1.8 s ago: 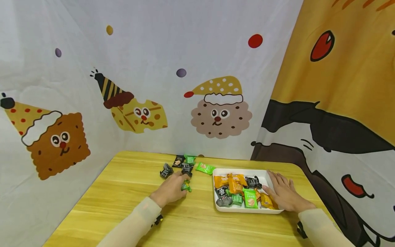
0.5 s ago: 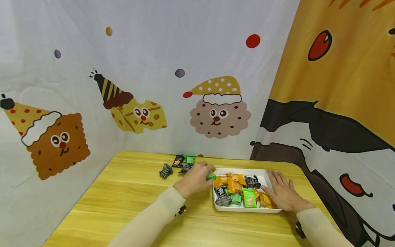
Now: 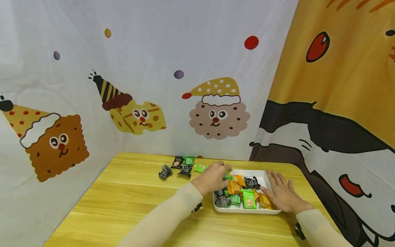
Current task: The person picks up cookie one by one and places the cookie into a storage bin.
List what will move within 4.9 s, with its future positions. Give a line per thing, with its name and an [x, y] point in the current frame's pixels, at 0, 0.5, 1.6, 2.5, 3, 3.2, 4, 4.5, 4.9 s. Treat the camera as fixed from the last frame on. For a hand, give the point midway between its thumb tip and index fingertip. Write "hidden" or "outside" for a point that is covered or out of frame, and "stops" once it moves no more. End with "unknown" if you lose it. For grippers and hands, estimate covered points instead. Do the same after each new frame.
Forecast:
green and white cookie packet: [228, 176] [246, 178] [258, 183] stops
left hand: [231, 177] [249, 178] [257, 179] [215, 166] [208, 171] [208, 171] [206, 169] [204, 167] [205, 164]

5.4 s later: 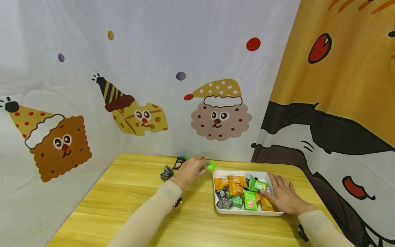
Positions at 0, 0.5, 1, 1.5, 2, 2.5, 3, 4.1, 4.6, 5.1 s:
lime green cookie packet: [210, 166] [218, 167] [231, 170] [240, 172] [245, 174] [246, 177] [243, 181] [239, 179] stops
left hand: [210, 167] [219, 169] [232, 173] [241, 174] [246, 175] [247, 177] [246, 177] [208, 169] [180, 169] [171, 172]

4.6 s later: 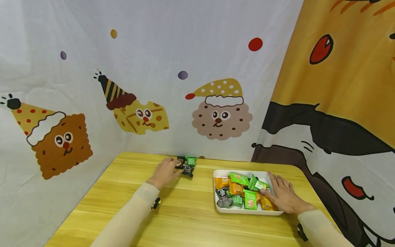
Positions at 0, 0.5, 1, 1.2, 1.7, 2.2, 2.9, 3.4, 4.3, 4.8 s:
black striped cookie packet: [168, 171] [169, 171] [168, 172] [168, 172] [167, 172] [169, 171] [178, 171] [193, 171] [218, 173] [224, 176]
left hand: [181, 168] [171, 171] [170, 172] [170, 173] [169, 173] [171, 172] [183, 171] [197, 170] [223, 173] [229, 175]

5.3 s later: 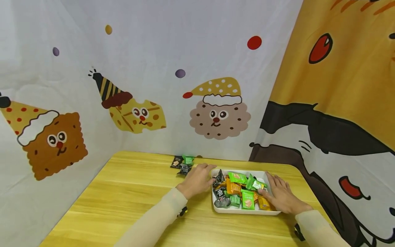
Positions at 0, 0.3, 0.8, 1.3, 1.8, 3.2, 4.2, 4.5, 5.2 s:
black striped cookie packet: [185, 170] [186, 172] [188, 174] [188, 176] [190, 180] [200, 179] [230, 195] [236, 199] [234, 199]
left hand: [217, 174] [206, 172] [193, 173] [190, 176] [192, 181] [203, 180] [236, 196] [243, 199] [234, 190]

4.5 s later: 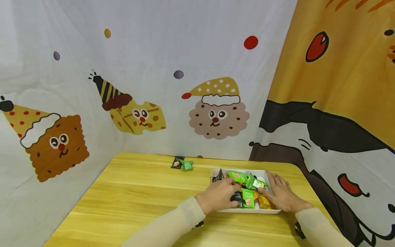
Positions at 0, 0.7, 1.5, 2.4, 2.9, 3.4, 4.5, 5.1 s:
small green cookie packet: [187, 165] [187, 165] [187, 165] [189, 170] [189, 172] [191, 173] [196, 174] [207, 172]
left hand: [242, 198] [233, 189] [197, 169] [193, 173] [194, 174] [195, 176] [200, 177] [211, 175]

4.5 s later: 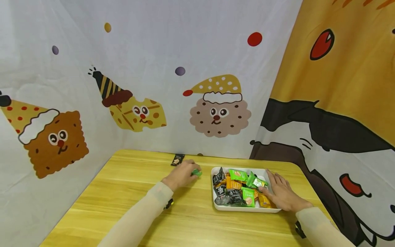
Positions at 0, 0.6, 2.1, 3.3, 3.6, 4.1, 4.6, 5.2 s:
small green cookie packet: [196, 172] [208, 171] [249, 184] [245, 183] stops
left hand: [200, 175] [212, 173] [253, 188] [221, 169] [207, 167] [192, 166] [186, 167] [183, 166]

